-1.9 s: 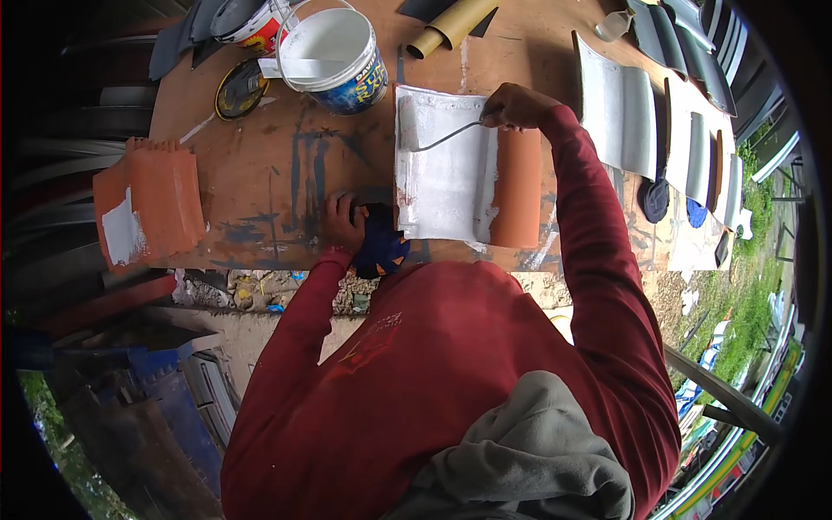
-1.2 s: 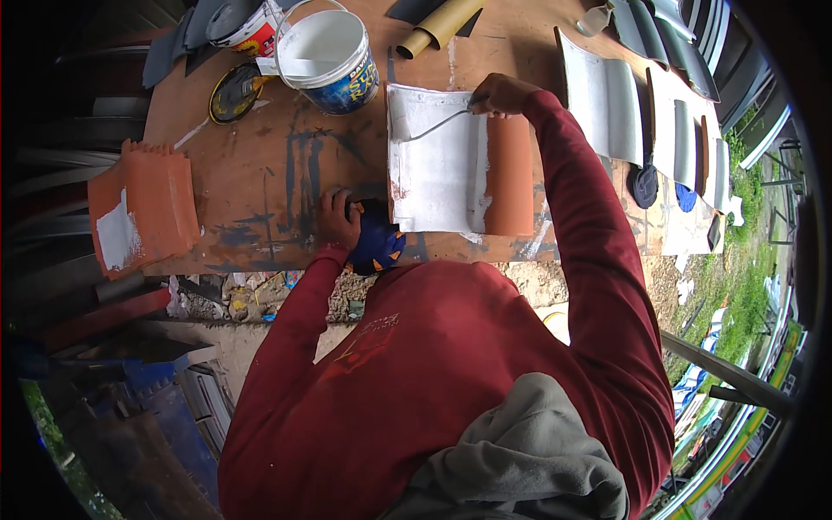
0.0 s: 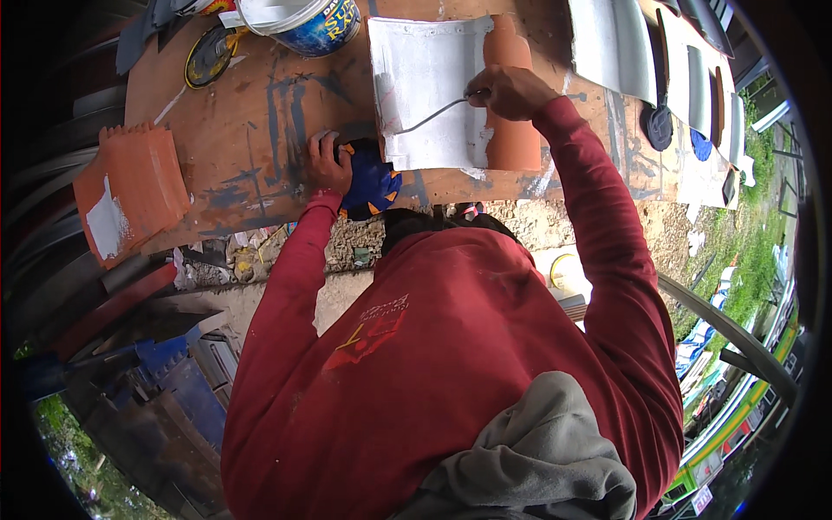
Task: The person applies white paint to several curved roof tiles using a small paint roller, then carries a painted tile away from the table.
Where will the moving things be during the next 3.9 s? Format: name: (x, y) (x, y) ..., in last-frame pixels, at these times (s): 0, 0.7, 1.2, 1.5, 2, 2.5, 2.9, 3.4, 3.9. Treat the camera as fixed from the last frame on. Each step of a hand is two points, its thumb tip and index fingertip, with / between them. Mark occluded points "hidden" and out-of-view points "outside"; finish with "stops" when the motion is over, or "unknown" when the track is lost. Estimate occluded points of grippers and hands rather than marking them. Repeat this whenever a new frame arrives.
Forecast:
small paint roller: (389, 109) (394, 122) (396, 122) (397, 119) (410, 119) (395, 132) (437, 147) (491, 153) (493, 149)
right hand: (481, 98)/(479, 94) (484, 127)/(482, 123) (484, 127)/(482, 123) (484, 122)/(480, 121) (493, 128)/(493, 122) (486, 152)/(485, 147) (517, 167)/(519, 164) (569, 178)/(569, 176) (574, 181)/(573, 184)

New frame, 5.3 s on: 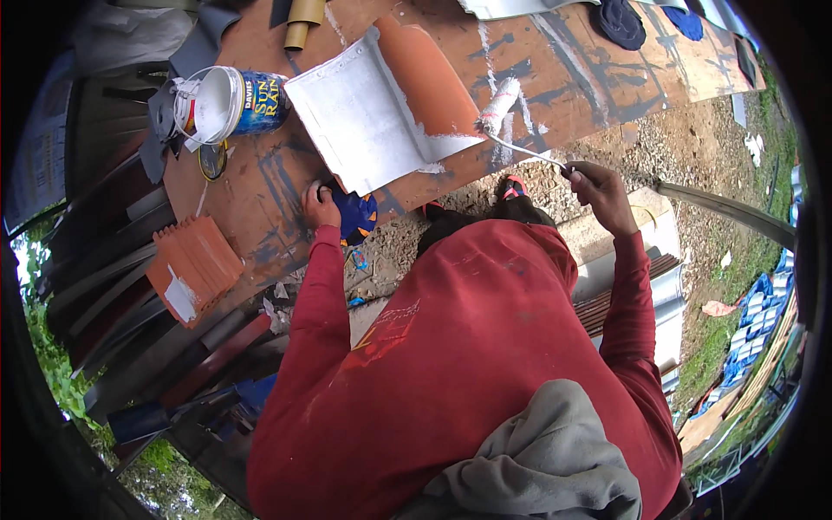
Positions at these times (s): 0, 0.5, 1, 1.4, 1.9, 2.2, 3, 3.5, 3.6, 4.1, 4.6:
small paint roller: (499, 105) (392, 95) (381, 61) (409, 90) (443, 147) (443, 117) (390, 32) (376, 20) (395, 42) (373, 31) (444, 117)
left hand: (324, 187)/(318, 181) (336, 183)/(339, 178) (356, 188)/(364, 179) (358, 187)/(364, 190) (357, 187)/(365, 194) (363, 188)/(368, 191) (364, 188)/(366, 184) (366, 189)/(369, 179) (363, 190)/(365, 179) (361, 188)/(370, 183) (365, 191)/(365, 191)
right hand: (572, 174)/(565, 170) (476, 178)/(468, 152) (428, 121)/(427, 116) (452, 169)/(455, 158) (482, 230)/(485, 213) (469, 210)/(478, 195) (433, 85)/(436, 85) (417, 69)/(421, 71) (436, 100)/(442, 97) (415, 82)/(424, 77) (468, 201)/(478, 188)

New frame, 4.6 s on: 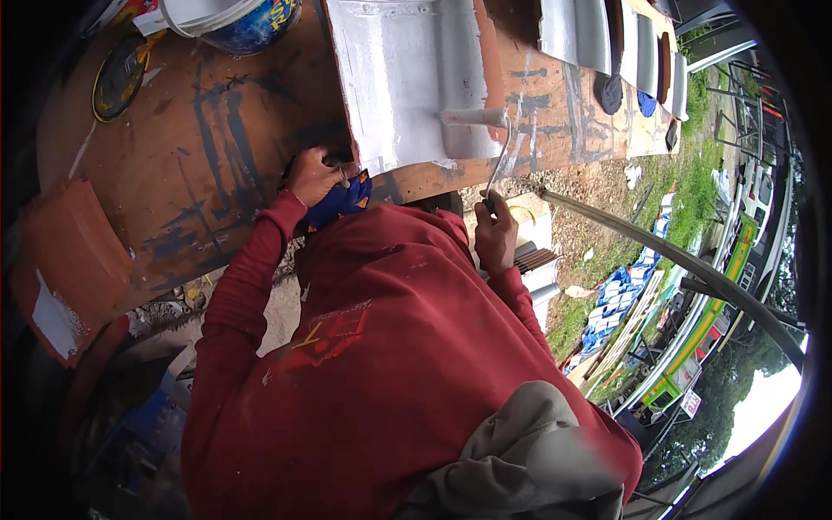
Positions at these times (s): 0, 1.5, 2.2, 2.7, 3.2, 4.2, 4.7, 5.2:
small paint roller: (473, 117) (472, 24) (485, 33) (489, 96) (485, 18) (488, 112) (500, 108) (507, 67)
curved roof tile with white paint: (416, 81) (392, 81) (383, 77) (390, 79) (381, 76) (393, 80) (385, 80) (364, 79)
left hand: (357, 169)/(334, 167) (338, 167)/(326, 164) (328, 167)/(317, 168) (329, 166)/(317, 168) (328, 166)/(318, 167) (329, 168)/(319, 171) (324, 167)/(312, 177) (312, 171)/(306, 180)
right hand: (478, 206)/(486, 194) (500, 97)/(488, 107) (506, 109)/(493, 117) (522, 176)/(507, 175) (499, 85)/(487, 91) (525, 192)/(519, 183) (530, 188)/(516, 187) (530, 141)/(519, 152)

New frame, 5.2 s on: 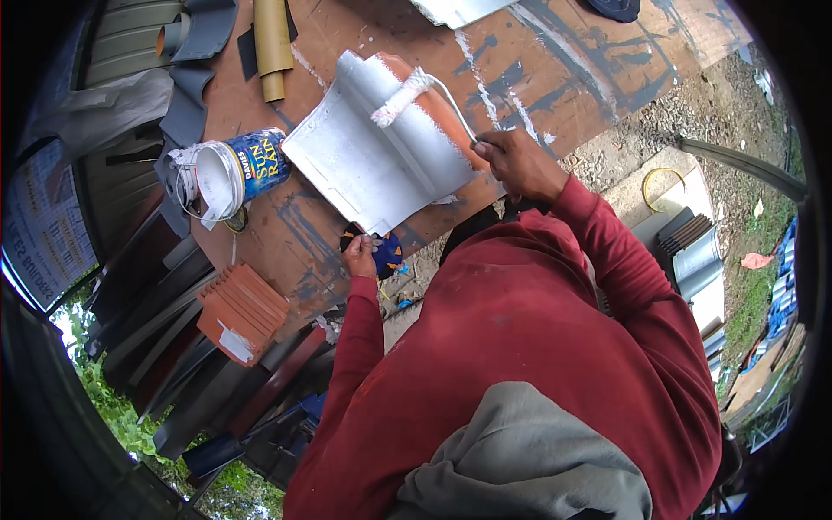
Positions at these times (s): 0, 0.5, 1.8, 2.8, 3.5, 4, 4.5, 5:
small paint roller: (402, 99) (457, 145) (380, 47) (470, 143) (495, 187) (433, 101) (500, 179) (383, 71)
right hand: (483, 147)/(489, 162) (545, 191)/(542, 209) (462, 91)/(460, 111) (556, 167)/(551, 188) (579, 211)/(573, 232) (518, 147)/(517, 165) (578, 214)/(583, 232) (468, 107)/(474, 124)

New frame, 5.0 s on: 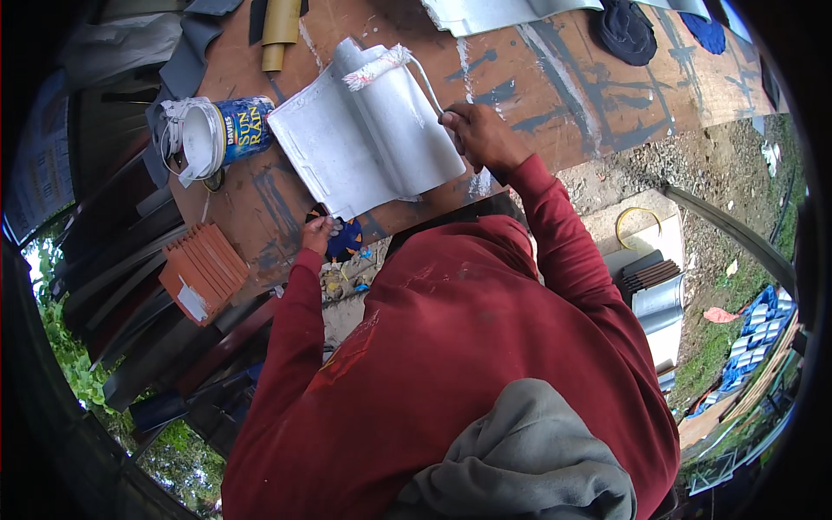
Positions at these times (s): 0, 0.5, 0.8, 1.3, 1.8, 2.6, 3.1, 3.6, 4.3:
small paint roller: (377, 68) (367, 30) (341, 39) (353, 14) (356, 36) (304, 104) (410, 190) (288, 197) (305, 186)
curved roof tile with white paint: (364, 131) (378, 132) (377, 137) (375, 136) (380, 133) (370, 133) (334, 145) (311, 144) (310, 141)
left hand: (330, 216)/(336, 218) (339, 216)/(343, 220) (340, 220)/(344, 223) (342, 220)/(345, 224) (343, 217)/(346, 221) (335, 208)/(353, 201) (280, 209)/(316, 197) (213, 193)/(271, 178) (208, 189)/(263, 184)
right hand: (449, 117)/(452, 133) (454, 75)/(449, 61) (428, 79)/(425, 65) (433, 80)/(432, 64) (431, 86)/(433, 70) (379, 181)/(377, 169) (462, 265)/(468, 248) (384, 232)/(380, 213) (409, 205)/(397, 185)

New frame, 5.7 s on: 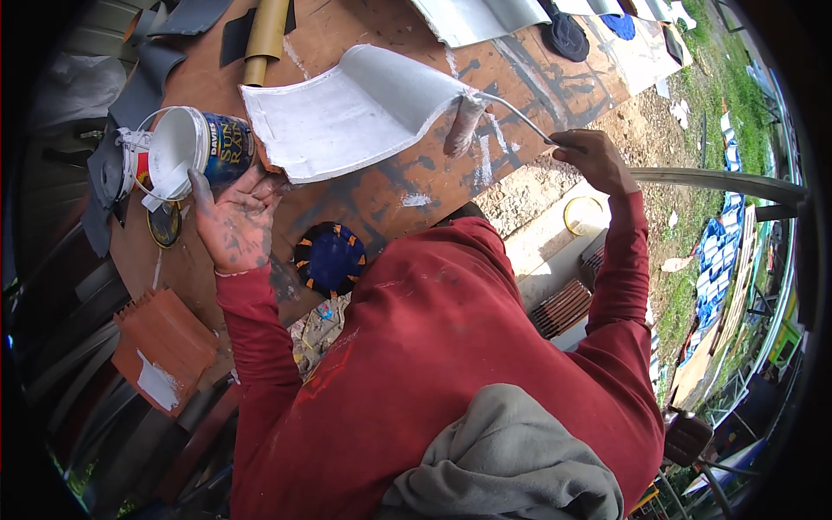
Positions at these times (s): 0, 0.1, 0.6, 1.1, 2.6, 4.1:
small paint roller: (464, 123) (488, 121) (498, 143) (440, 103) (297, 126) (387, 128)
curved roof tile with white paint: (358, 117) (359, 115) (361, 112) (358, 109) (348, 113) (362, 147)
left hand: (190, 173)/(264, 180) (189, 172)/(264, 174) (186, 168)/(257, 164) (185, 161)/(261, 146) (198, 175)/(282, 142) (294, 230)/(339, 226)
right hand: (557, 153)/(553, 141) (569, 158)/(565, 148) (562, 182)/(556, 179) (540, 136)/(532, 123) (440, 176)/(431, 144) (474, 187)/(469, 177)

